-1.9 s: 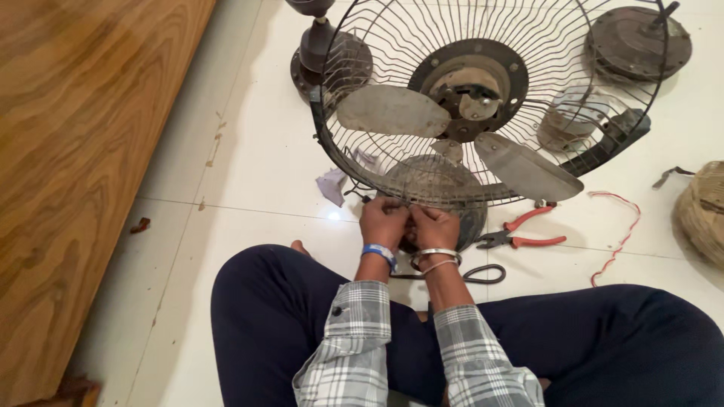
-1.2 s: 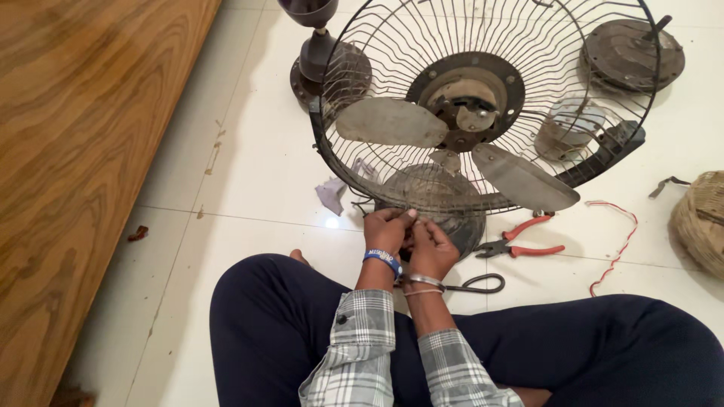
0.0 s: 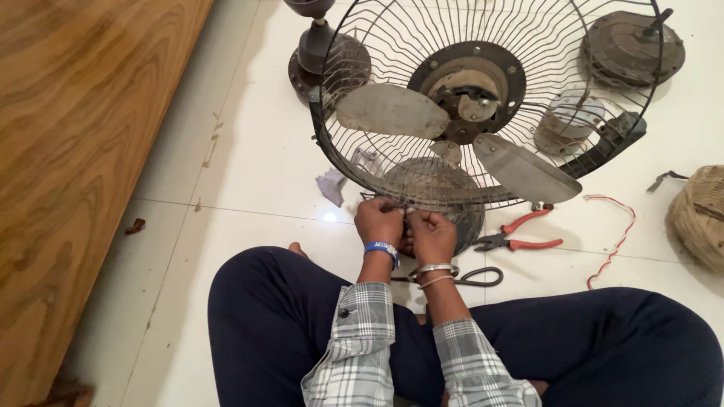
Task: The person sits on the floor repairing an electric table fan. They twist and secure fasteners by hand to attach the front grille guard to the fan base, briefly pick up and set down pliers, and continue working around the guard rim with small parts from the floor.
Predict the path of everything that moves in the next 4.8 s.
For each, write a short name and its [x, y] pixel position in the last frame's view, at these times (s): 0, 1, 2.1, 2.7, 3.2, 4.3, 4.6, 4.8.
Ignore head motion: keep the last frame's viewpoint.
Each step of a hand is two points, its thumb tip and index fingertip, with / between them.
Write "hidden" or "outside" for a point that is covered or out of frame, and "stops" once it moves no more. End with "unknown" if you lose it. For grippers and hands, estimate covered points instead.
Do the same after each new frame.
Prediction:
thin dark cord: [390, 207] [401, 215] [406, 225] [410, 225] [407, 223] [412, 218] [415, 224] [420, 223]
left hand: [399, 210]/[395, 205] [392, 207]/[384, 203] [390, 205]/[371, 201] [382, 209]/[373, 198] [383, 207]/[383, 203] [374, 192]/[372, 200] [375, 206]/[375, 206] [384, 207]/[386, 205]
right hand: [412, 210]/[410, 216] [417, 224]/[410, 217] [442, 222]/[434, 238] [440, 229]/[431, 227] [427, 227]/[427, 224] [449, 226]/[451, 230] [459, 226]/[454, 223] [472, 227]/[467, 223]

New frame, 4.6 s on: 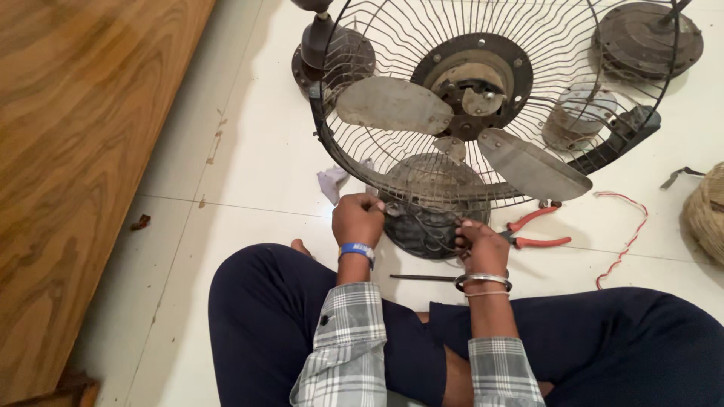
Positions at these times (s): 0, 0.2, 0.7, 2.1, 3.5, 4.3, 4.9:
thin dark cord: [421, 220] [425, 220] [431, 222] [445, 238] [446, 231] [427, 226] [430, 227]
left hand: [380, 202]/[381, 203] [389, 204]/[391, 202] [376, 196]/[378, 191] [398, 202]/[393, 204] [400, 205]/[392, 203] [399, 204]/[399, 200] [402, 200]/[398, 196]
right hand: [466, 223]/[461, 220] [478, 225]/[474, 220] [492, 222]/[488, 213] [493, 220]/[496, 224] [516, 230]/[513, 237] [451, 217]/[450, 218] [455, 212]/[453, 213]

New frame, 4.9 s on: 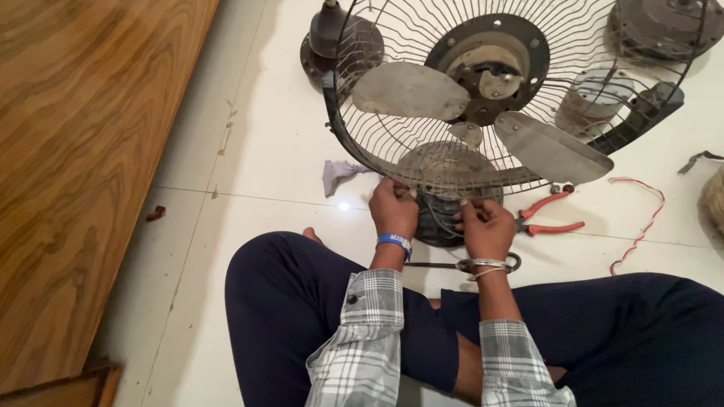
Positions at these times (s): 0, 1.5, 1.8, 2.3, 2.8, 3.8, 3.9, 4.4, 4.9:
pale lavender cloth strip: [337, 174] [330, 178] [330, 181] [322, 180] [322, 179] [324, 200] [323, 200] [324, 204] [331, 214]
thin dark cord: [439, 217] [457, 231] [462, 247] [440, 241] [442, 245] [416, 234] [417, 233] [427, 207] [425, 208]
left hand: [411, 190]/[407, 186] [416, 193]/[413, 188] [414, 196]/[413, 192] [412, 210]/[416, 202] [398, 204]/[395, 197] [407, 200]/[403, 203] [405, 198]/[402, 200] [405, 198]/[406, 201] [414, 224]/[411, 223]
right hand: [464, 201]/[462, 203] [508, 215]/[503, 212] [492, 237]/[500, 229] [447, 261]/[448, 246] [447, 230]/[438, 236] [410, 212]/[413, 225] [413, 228]/[420, 231] [459, 227]/[453, 208] [441, 213]/[444, 206]

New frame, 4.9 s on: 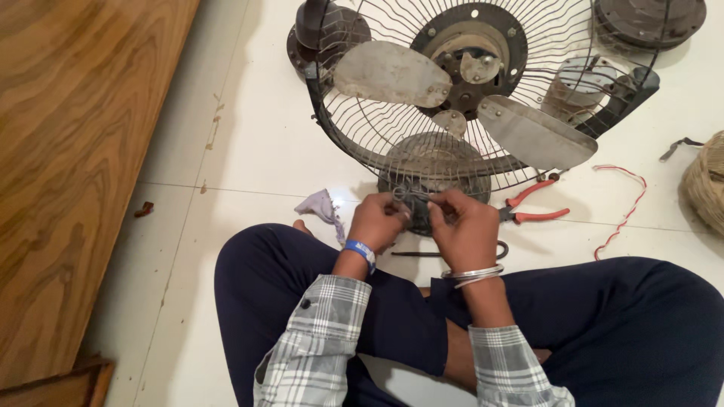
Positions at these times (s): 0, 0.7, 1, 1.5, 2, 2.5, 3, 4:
pale lavender cloth strip: [322, 208] [323, 209] [324, 211] [435, 252] [422, 255] [417, 249] [421, 253] [412, 239]
thin dark cord: [416, 200] [403, 213] [405, 212] [405, 208] [404, 213] [396, 245] stops
left hand: [406, 217]/[402, 215] [401, 212]/[403, 206] [402, 210]/[398, 208] [395, 212]/[394, 203] [399, 200]/[395, 194] [398, 199]/[385, 201] [387, 207]/[388, 205] [391, 210]/[389, 215]
right hand: [432, 205]/[434, 198] [400, 243]/[397, 241] [414, 217]/[408, 211] [446, 216]/[439, 204] [446, 224]/[440, 220] [414, 213]/[410, 206] [430, 213]/[432, 206] [404, 205]/[408, 196]

